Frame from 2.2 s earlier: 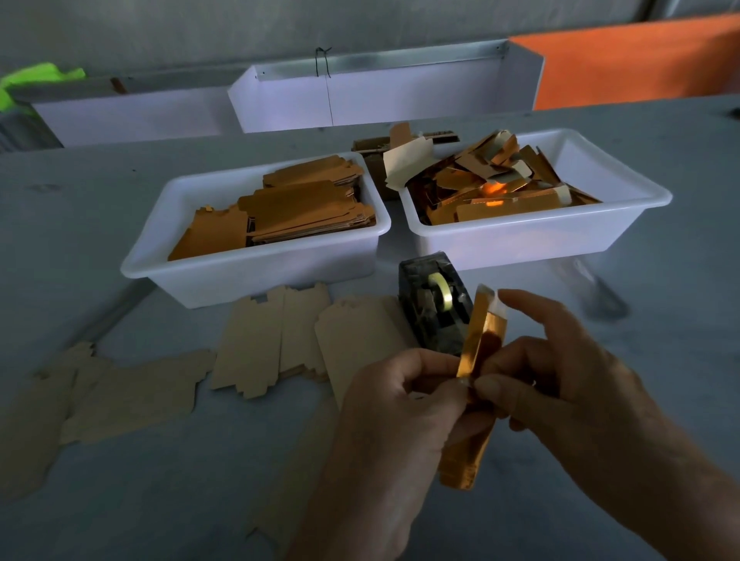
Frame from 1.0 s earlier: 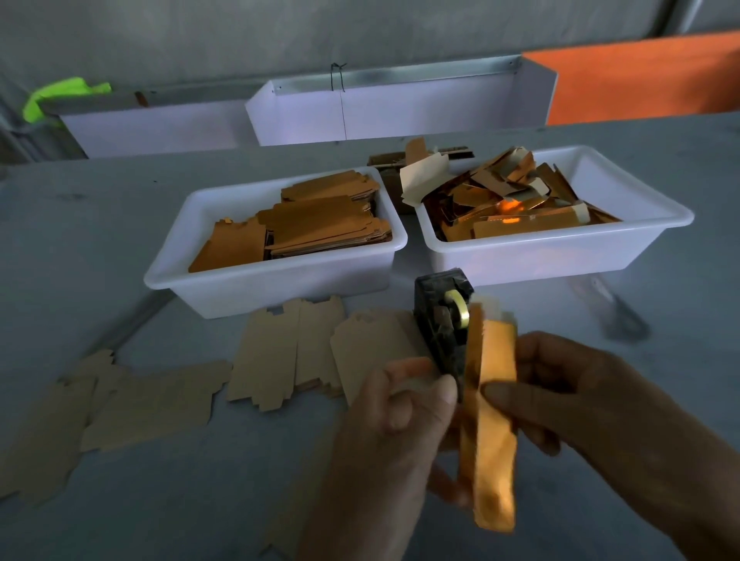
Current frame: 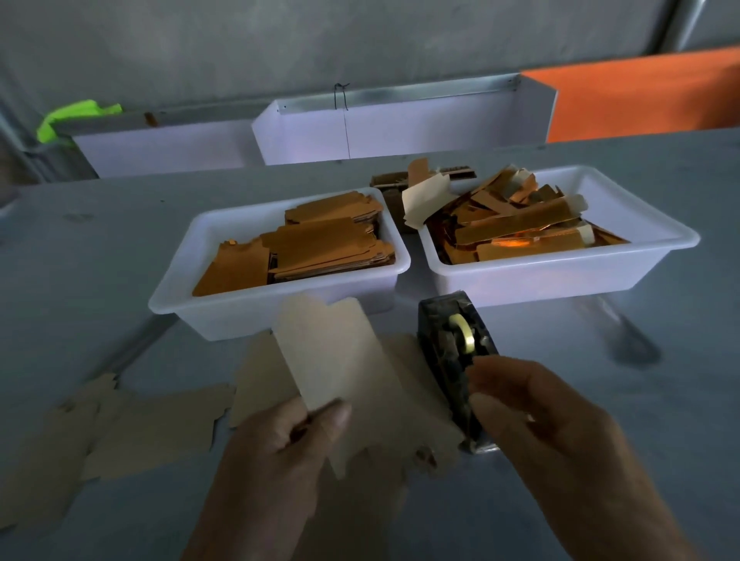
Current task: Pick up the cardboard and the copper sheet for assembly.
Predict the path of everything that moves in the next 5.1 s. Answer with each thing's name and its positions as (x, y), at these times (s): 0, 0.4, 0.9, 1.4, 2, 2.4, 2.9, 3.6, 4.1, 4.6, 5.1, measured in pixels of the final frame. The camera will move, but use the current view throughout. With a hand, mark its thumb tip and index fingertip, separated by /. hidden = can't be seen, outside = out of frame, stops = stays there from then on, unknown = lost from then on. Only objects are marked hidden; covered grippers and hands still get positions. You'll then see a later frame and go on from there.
copper foil cardboard box blank: (345, 379) (421, 400) (425, 418) (420, 422) (467, 470) (481, 446) (480, 487) (474, 436) (490, 426) (498, 421) (502, 424)
left hand: (351, 398)/(353, 424) (446, 428)/(440, 398) (458, 416)/(436, 391) (438, 396)/(455, 441) (482, 448)/(462, 444) (444, 454)/(444, 428) (465, 489)/(477, 501) (453, 420)/(470, 428) (468, 407)/(491, 419) (477, 402)/(488, 408) (486, 402)/(495, 406)
right hand: (468, 399)/(467, 374) (457, 456)/(423, 415) (447, 445)/(453, 433) (445, 446)/(436, 432) (471, 454)/(448, 415) (451, 440)/(453, 406) (451, 463)/(441, 444) (495, 389)/(492, 398) (500, 379)/(492, 393) (500, 419)/(502, 434) (556, 412)/(558, 423)

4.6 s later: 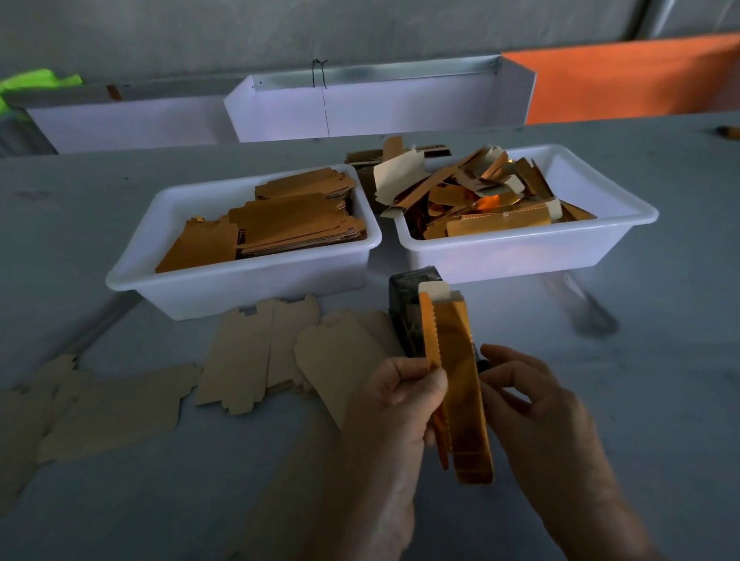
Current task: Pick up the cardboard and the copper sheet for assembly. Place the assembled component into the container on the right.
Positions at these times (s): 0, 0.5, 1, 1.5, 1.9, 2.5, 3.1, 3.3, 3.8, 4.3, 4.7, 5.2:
copper foil cardboard box blank: (456, 384) (460, 385) (454, 434) (457, 434) (468, 442) (461, 423) (498, 185) (516, 197) stops
copper foil cardboard box blank: (345, 364) (345, 364) (345, 364) (345, 364) (345, 364) (345, 364) (360, 372) (338, 374) (348, 376) (390, 409) (392, 415) (390, 418)
left hand: (441, 370)/(450, 376) (449, 369)/(457, 373) (449, 390)/(461, 402) (454, 399)/(471, 405) (449, 395)/(473, 420) (464, 409)/(468, 422) (363, 365)/(316, 363) (336, 370)/(323, 376) (335, 387)/(330, 401) (421, 416)/(394, 384) (407, 403)/(402, 375) (397, 392)/(412, 421)
right hand: (463, 387)/(464, 401) (515, 377)/(516, 387) (463, 417)/(432, 375) (449, 406)/(454, 338) (453, 412)/(452, 359) (455, 440)/(468, 361) (506, 187)/(507, 182) (506, 242)/(499, 223) (434, 395)/(413, 364) (407, 434)/(409, 440) (392, 444)/(418, 414) (391, 435)/(400, 408)

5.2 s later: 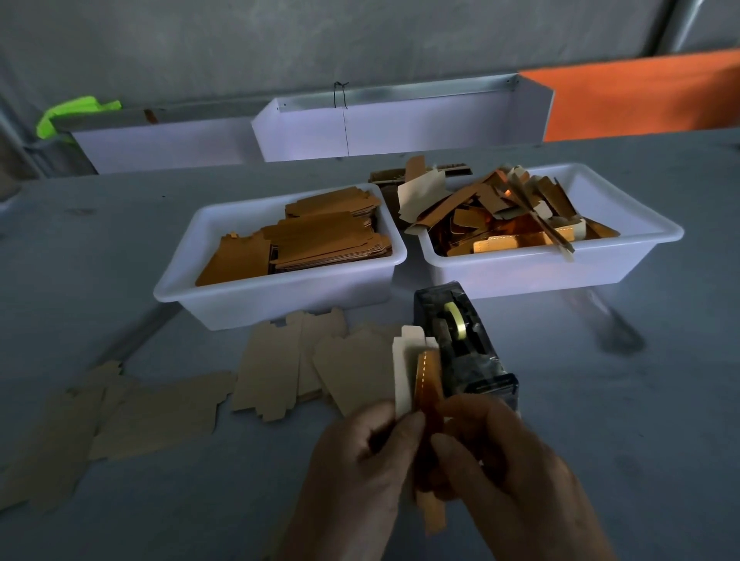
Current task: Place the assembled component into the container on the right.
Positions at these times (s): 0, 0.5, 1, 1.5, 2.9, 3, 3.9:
copper foil cardboard box blank: (421, 426) (457, 468) (469, 444) (454, 454) (490, 404) (495, 404) (488, 423)
left hand: (427, 401)/(442, 429) (447, 442)/(435, 442) (435, 442)/(437, 482) (441, 431)/(437, 441) (471, 378)/(478, 392) (475, 373)/(479, 389) (481, 397)/(487, 404)
right hand: (421, 442)/(430, 416) (442, 435)/(440, 409) (450, 430)/(438, 433) (486, 391)/(474, 398) (491, 401)/(493, 411) (490, 403)/(492, 411) (502, 418)/(473, 381)

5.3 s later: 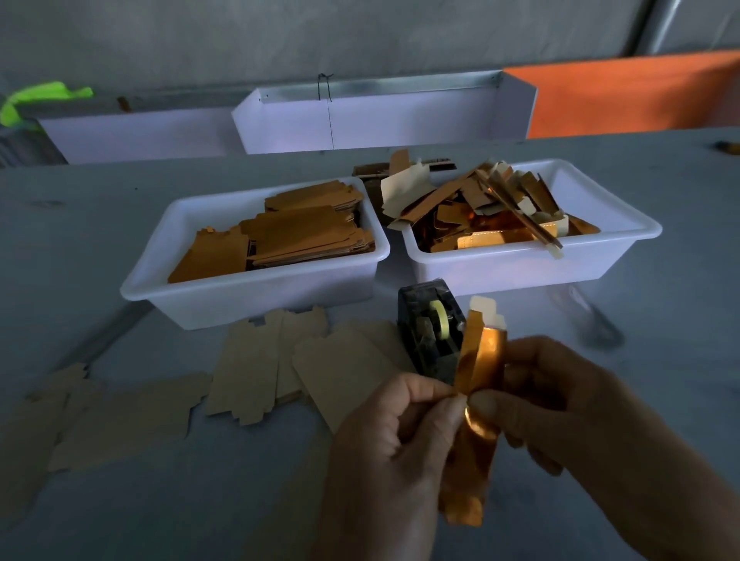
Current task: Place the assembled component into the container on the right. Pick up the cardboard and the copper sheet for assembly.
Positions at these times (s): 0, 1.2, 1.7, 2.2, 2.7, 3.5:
copper foil cardboard box blank: (475, 411) (520, 330) stops
copper foil cardboard box blank: (345, 374) hidden (387, 389) (378, 384) (365, 395) (363, 386)
right hand: (484, 426)/(471, 373) (408, 440)/(393, 419) (405, 406)/(391, 409) (400, 408)/(400, 425) (396, 399)/(403, 402) (378, 435)/(391, 380)

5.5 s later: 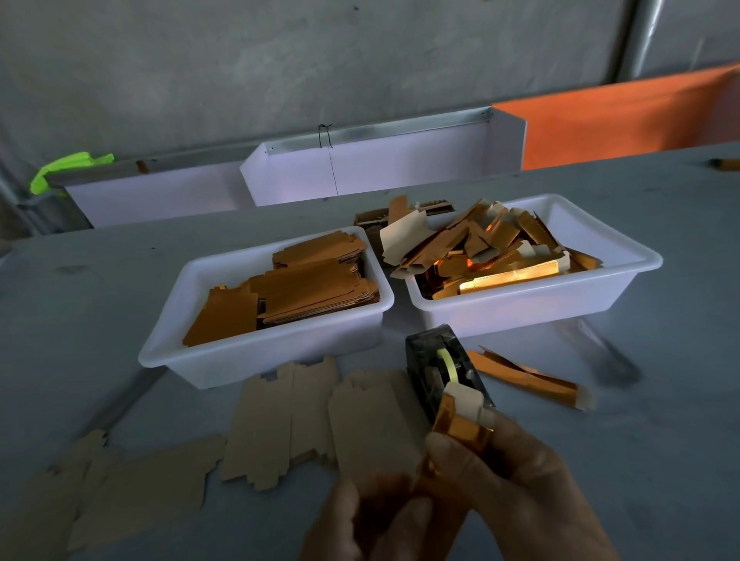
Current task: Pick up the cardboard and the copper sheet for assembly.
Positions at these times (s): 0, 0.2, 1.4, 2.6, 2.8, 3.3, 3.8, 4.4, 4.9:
copper foil cardboard box blank: (451, 480) (449, 482) (449, 472) (466, 450) (476, 449) (478, 449) (478, 481) (459, 494) (468, 491)
left hand: (451, 517)/(428, 501) (458, 530)/(443, 507) (452, 478)/(459, 475) (450, 441)/(463, 452) (461, 431)/(471, 441) (458, 426)/(463, 431) (468, 439)/(476, 450) (466, 439)/(485, 458) (484, 464)/(490, 464)
right hand: (419, 455)/(420, 445) (415, 451)/(422, 441) (486, 433)/(483, 428) (485, 459)/(490, 472) (486, 463)/(491, 471) (493, 462)/(498, 474) (511, 494)/(485, 475) (481, 477)/(467, 378) (459, 469)/(461, 413)

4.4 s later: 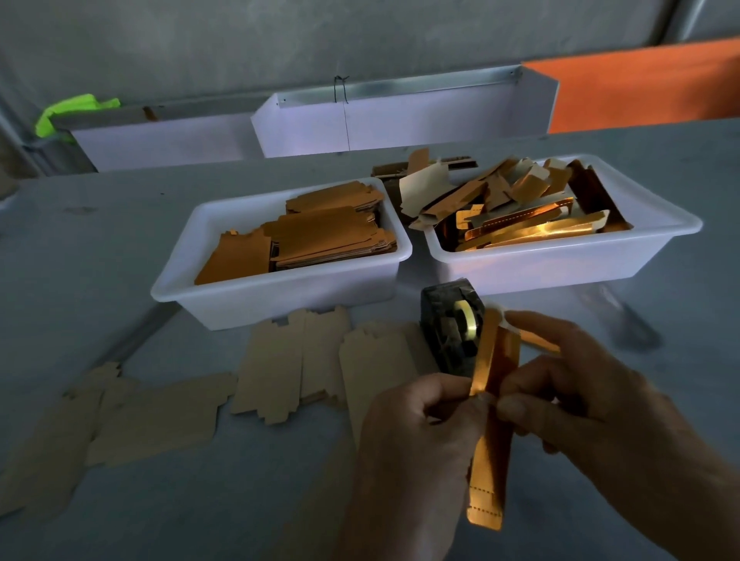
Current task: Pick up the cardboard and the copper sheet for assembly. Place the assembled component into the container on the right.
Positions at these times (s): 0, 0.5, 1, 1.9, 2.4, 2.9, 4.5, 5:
copper foil cardboard box blank: (491, 419) (493, 425) (494, 418) (525, 207) (537, 183) stops
copper foil cardboard box blank: (377, 374) (377, 374) (377, 374) (388, 376) (405, 380) (426, 385) (472, 445) hidden
left hand: (487, 380)/(507, 399) (504, 406)/(509, 407) (482, 423)/(493, 432) (472, 498)/(434, 402) unknown
right hand: (503, 415)/(495, 319) (475, 411)/(483, 357) (473, 388)/(480, 322) (531, 202)/(529, 204) (488, 357)/(468, 358) (477, 407)/(464, 396) (451, 441)/(455, 419) unknown

